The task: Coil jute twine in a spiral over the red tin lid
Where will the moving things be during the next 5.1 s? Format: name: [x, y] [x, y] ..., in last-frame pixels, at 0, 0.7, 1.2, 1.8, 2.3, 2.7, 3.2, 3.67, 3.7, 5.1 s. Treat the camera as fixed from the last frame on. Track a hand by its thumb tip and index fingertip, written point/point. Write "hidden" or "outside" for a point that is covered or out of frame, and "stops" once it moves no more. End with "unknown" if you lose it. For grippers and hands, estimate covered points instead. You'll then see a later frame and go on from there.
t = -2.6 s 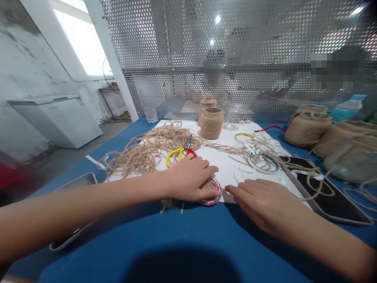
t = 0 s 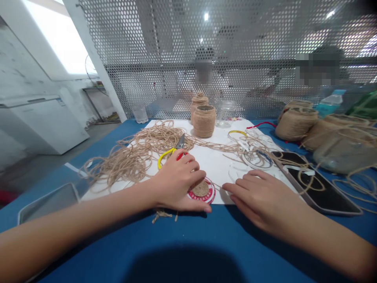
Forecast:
jute twine strand: [219, 186] [218, 191] [219, 192] [220, 187] [218, 190] [219, 195] [219, 195] [225, 192] [225, 192] [219, 201]
left hand: [213, 214]/[204, 180] [205, 183]/[205, 187] [203, 185]/[210, 178] [210, 214]/[213, 172] [211, 198]/[208, 179] [205, 185]/[208, 185] [205, 179]/[204, 178] [201, 213]/[219, 178] [203, 213]/[217, 176] [203, 181]/[199, 182]
right hand: [235, 195]/[226, 192] [233, 202]/[223, 198] [235, 202]/[227, 200] [237, 199]/[226, 194] [235, 202]/[226, 199] [232, 208]/[227, 208] [232, 206]/[222, 203] [236, 199]/[231, 200] [236, 198]/[232, 199] [232, 212]/[225, 212]

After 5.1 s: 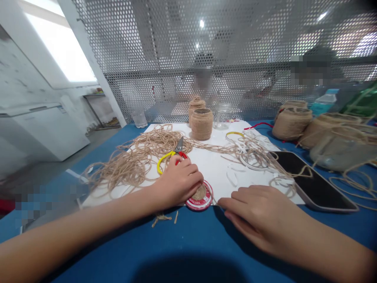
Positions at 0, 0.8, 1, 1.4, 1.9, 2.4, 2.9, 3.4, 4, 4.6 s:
red tin lid: [199, 194] [198, 193] [199, 194] [199, 194] [199, 194] [200, 189] [199, 186] [198, 182] [198, 181] [202, 184]
jute twine strand: [216, 202] [214, 203] [215, 202] [214, 204] [215, 202] [217, 196] [217, 183] [218, 186] [214, 194] [217, 195]
left hand: [201, 182]/[197, 184] [197, 175]/[201, 176] [198, 181]/[201, 185] [202, 190]/[204, 191] [194, 211]/[216, 178] [206, 215]/[204, 178] [208, 207]/[200, 177] [207, 198]/[197, 173] [209, 200]/[197, 173] [199, 197]/[201, 175]
right hand: [228, 211]/[222, 212] [227, 213]/[223, 216] [227, 214]/[222, 215] [226, 215]/[221, 215] [228, 214]/[224, 215] [230, 208]/[222, 207] [234, 199]/[222, 189] [236, 199]/[225, 193] [230, 205]/[216, 200] [233, 204]/[219, 202]

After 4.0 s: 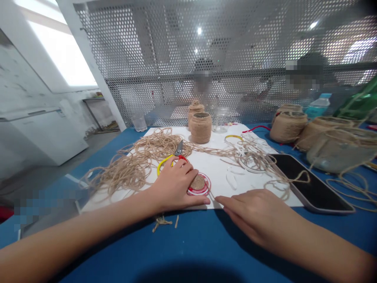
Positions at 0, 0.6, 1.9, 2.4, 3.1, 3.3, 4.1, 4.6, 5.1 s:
red tin lid: [198, 185] [202, 187] [203, 195] stops
jute twine strand: [214, 197] [217, 198] [220, 196] [221, 196] [219, 201] stops
left hand: [210, 203]/[197, 176] [200, 201]/[201, 178] [197, 182]/[199, 184] [200, 186]/[200, 188] [201, 187]/[199, 191] [200, 188]/[201, 190] [202, 194]/[211, 192] [202, 194]/[212, 195] [199, 187]/[211, 188]
right hand: [230, 208]/[216, 203] [233, 207]/[220, 205] [235, 203]/[224, 202] [238, 204]/[227, 204] [234, 216]/[229, 216] [235, 218]/[228, 219] [235, 216]/[226, 216] [234, 216]/[222, 215] [235, 217]/[220, 212]

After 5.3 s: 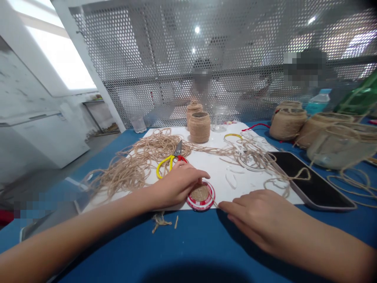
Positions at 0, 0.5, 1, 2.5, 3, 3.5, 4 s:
red tin lid: [201, 195] [201, 193] [204, 194] [206, 196] [208, 200] stops
jute twine strand: [217, 204] [220, 201] [223, 196] [218, 200] [219, 197] stops
left hand: [199, 182]/[209, 181] [192, 208]/[213, 177] [209, 217]/[201, 184] [198, 217]/[213, 179] [212, 224]/[206, 186] [212, 213]/[209, 182] [208, 200]/[217, 192]
right hand: [233, 215]/[220, 212] [237, 208]/[226, 205] [236, 208]/[225, 212] [231, 210]/[223, 211] [230, 207]/[221, 205] [231, 204]/[222, 203] [230, 204]/[223, 203]

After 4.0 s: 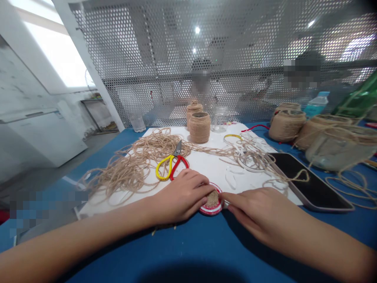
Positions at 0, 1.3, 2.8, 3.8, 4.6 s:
jute twine strand: [221, 196] [222, 196] [217, 185] [218, 188] [219, 191]
left hand: [208, 200]/[217, 193] [210, 205]/[218, 190] [211, 219]/[211, 182] [210, 201]/[211, 187] [207, 191]/[215, 188]
right hand: [230, 205]/[223, 204] [234, 207]/[226, 207] [238, 198]/[219, 189] [233, 199]/[220, 196] [229, 203]/[222, 204]

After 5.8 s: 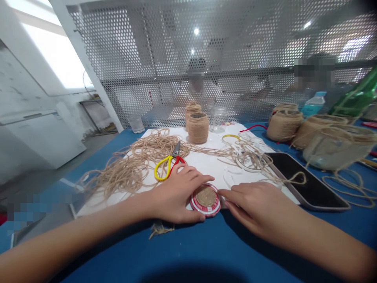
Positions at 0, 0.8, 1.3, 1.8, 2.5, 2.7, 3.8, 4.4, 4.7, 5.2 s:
jute twine strand: [219, 192] [217, 186] [220, 181] [221, 183] [221, 183] [221, 183] [220, 184] [220, 185] [220, 185] [220, 189]
left hand: [205, 219]/[214, 182] [210, 225]/[198, 188] [206, 203]/[198, 185] [204, 204]/[195, 189] [201, 199]/[197, 190] [196, 189]/[195, 191] [196, 192]/[195, 196] [197, 187]/[195, 188] [197, 187]/[195, 190] [195, 189]/[202, 189]
right hand: [227, 201]/[223, 203] [239, 193]/[225, 187] [242, 188]/[224, 180] [239, 189]/[232, 190] [239, 189]/[232, 189] [240, 189]/[232, 189] [240, 190]/[229, 189] [240, 190]/[230, 188] [240, 192]/[231, 192] [238, 196]/[231, 197]

